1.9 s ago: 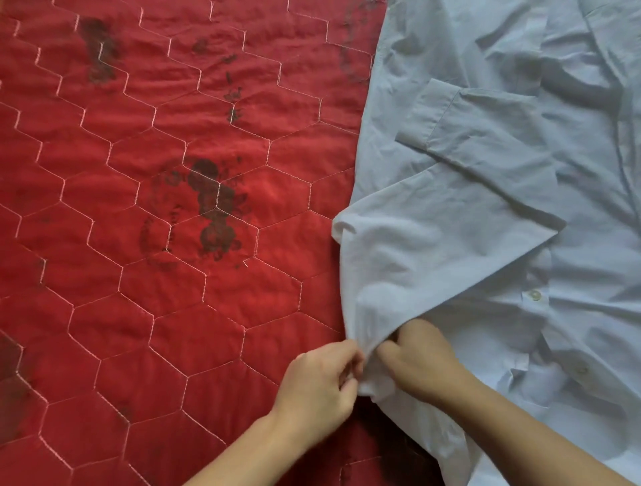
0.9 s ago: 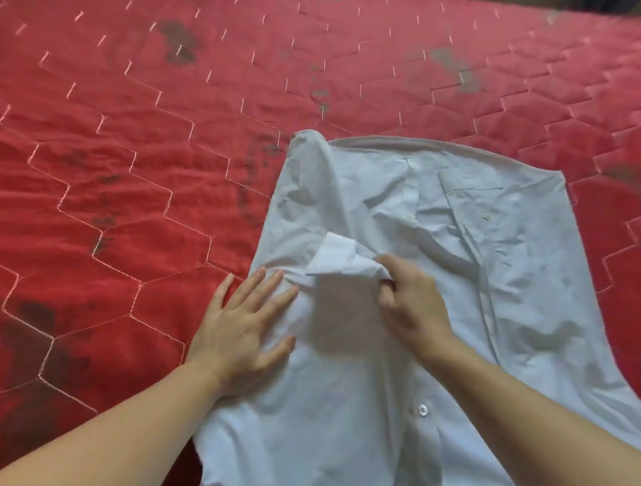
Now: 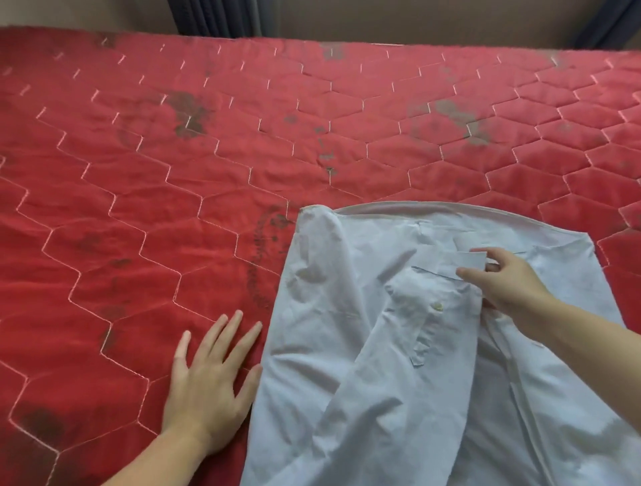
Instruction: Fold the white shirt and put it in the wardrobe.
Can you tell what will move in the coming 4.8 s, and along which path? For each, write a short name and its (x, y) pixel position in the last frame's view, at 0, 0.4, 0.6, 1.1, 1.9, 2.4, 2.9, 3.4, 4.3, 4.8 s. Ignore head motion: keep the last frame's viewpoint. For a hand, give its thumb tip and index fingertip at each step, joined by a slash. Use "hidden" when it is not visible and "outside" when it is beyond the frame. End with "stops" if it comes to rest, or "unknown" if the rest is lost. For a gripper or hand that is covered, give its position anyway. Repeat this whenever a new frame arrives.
white shirt: (446, 391) (433, 359) (432, 359) (435, 376) outside outside outside outside outside outside
left hand: (256, 361)/(256, 325) (253, 366)/(257, 326) (255, 367)/(257, 325) (255, 363)/(257, 326) outside outside outside outside outside outside
right hand: (458, 268)/(463, 251) (420, 224)/(432, 218) (398, 223)/(409, 228) (335, 263)/(342, 235) outside outside outside outside outside outside

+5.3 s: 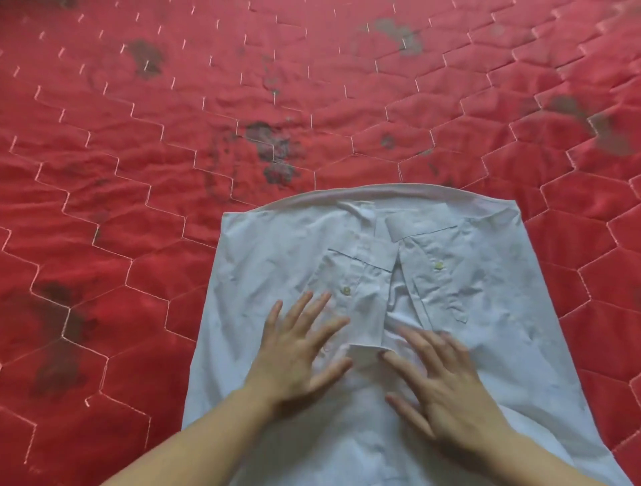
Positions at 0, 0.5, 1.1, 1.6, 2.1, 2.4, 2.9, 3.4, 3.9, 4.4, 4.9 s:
white shirt: (386, 351) (371, 323) (386, 365) (388, 450) (383, 468) (380, 466) (379, 479) (379, 479) (392, 484) outside outside
left hand: (347, 353)/(345, 320) (309, 303)/(310, 265) (311, 218)/(326, 255) (314, 350)/(321, 343) (285, 445)/(307, 440) (309, 454)/(331, 446) outside/(317, 481) outside outside outside outside
right hand: (386, 386)/(387, 356) (340, 208)/(343, 179) (347, 252)/(345, 241) (450, 353)/(445, 343) outside (515, 456)/(480, 453) outside outside/(601, 480) outside outside outside

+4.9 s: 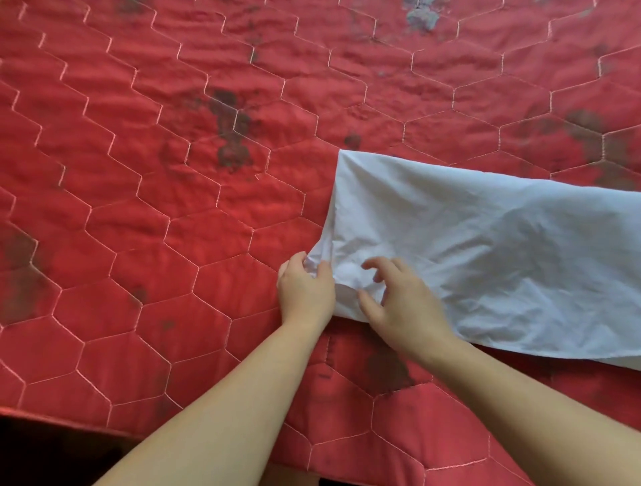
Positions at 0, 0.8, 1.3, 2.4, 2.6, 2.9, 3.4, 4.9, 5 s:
white shirt: (496, 256) (476, 255) (474, 257) (476, 260) (474, 258) (478, 252) (494, 254) (629, 267) (622, 268)
left hand: (321, 258)/(314, 259) (324, 261)/(328, 259) (318, 270)/(317, 261) (329, 264)/(325, 253) (330, 277)/(340, 252) (337, 270)/(344, 259) (366, 274)/(361, 243) outside/(598, 171) (640, 184)/(562, 186)
right hand: (357, 291)/(359, 268) (326, 274)/(344, 263) (340, 275)/(355, 291) (333, 313)/(336, 270) (342, 291)/(336, 269) (354, 231)/(357, 196) (353, 219)/(364, 193) outside outside

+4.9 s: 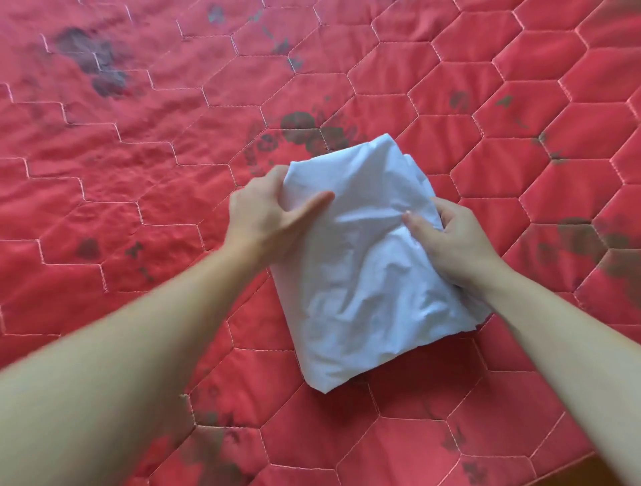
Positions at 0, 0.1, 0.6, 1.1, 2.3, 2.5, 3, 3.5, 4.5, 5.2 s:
white shirt: (366, 261) (364, 262) (368, 270) (366, 261) (389, 269) (383, 274) (308, 266) (310, 273) outside hidden
left hand: (327, 194)/(304, 181) (320, 191)/(281, 210) (331, 196)/(283, 213) (301, 258)/(286, 266) (402, 312)/(386, 257) (413, 330)/(362, 256) (333, 314)/(313, 262) (323, 298)/(281, 256) outside/(20, 449) unknown
right hand: (405, 213)/(404, 227) (409, 211)/(418, 235) (427, 210)/(445, 249) (330, 253)/(332, 214) (397, 234)/(398, 240) (399, 240)/(387, 243) (360, 241)/(393, 208) (320, 224)/(334, 181) outside unknown

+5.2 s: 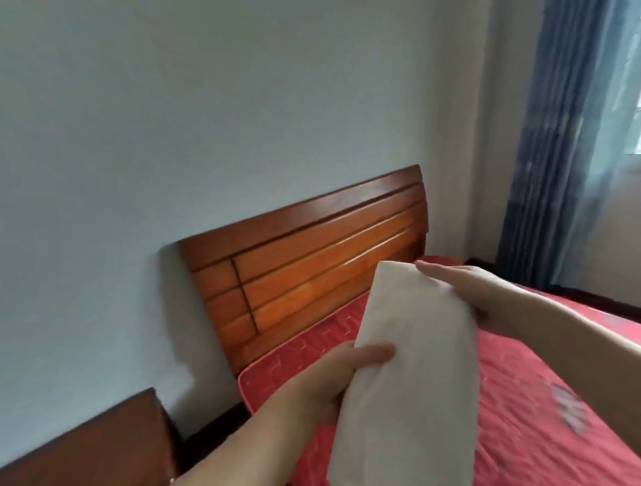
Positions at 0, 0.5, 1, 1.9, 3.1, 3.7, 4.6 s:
white shirt: (413, 376) outside hidden outside hidden hidden hidden
left hand: (405, 362)/(408, 363) outside unknown
right hand: (413, 266)/(409, 283) outside unknown

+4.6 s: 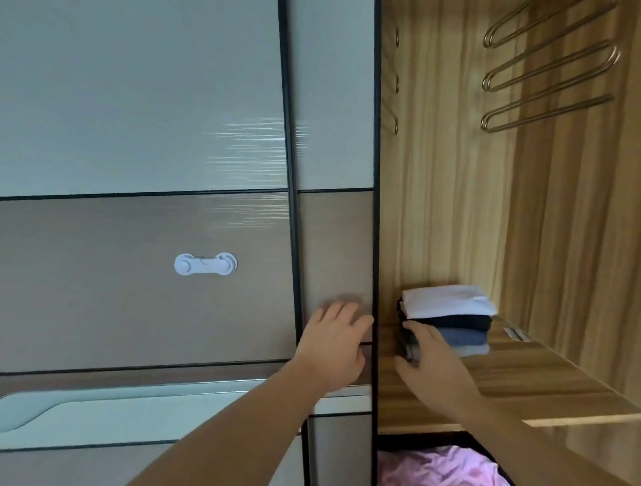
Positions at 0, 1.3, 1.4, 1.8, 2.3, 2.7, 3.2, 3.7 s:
sliding wardrobe door: (337, 251) (364, 264) (361, 262) (399, 256) (448, 251) (486, 249) (505, 248) (511, 253)
left hand: (363, 345)/(373, 312) (408, 314)/(440, 293) (425, 313)/(458, 293) (489, 316)/(524, 291) (535, 310)/(584, 291) (581, 314)/(621, 288) (598, 313)/outside (613, 304)/(640, 288)
right hand: (393, 355)/(402, 317) (402, 352)/(438, 328) (420, 350)/(456, 327) (488, 352)/(519, 326) (556, 344)/(589, 323) (584, 340)/(626, 337) (603, 336)/outside (625, 324)/outside

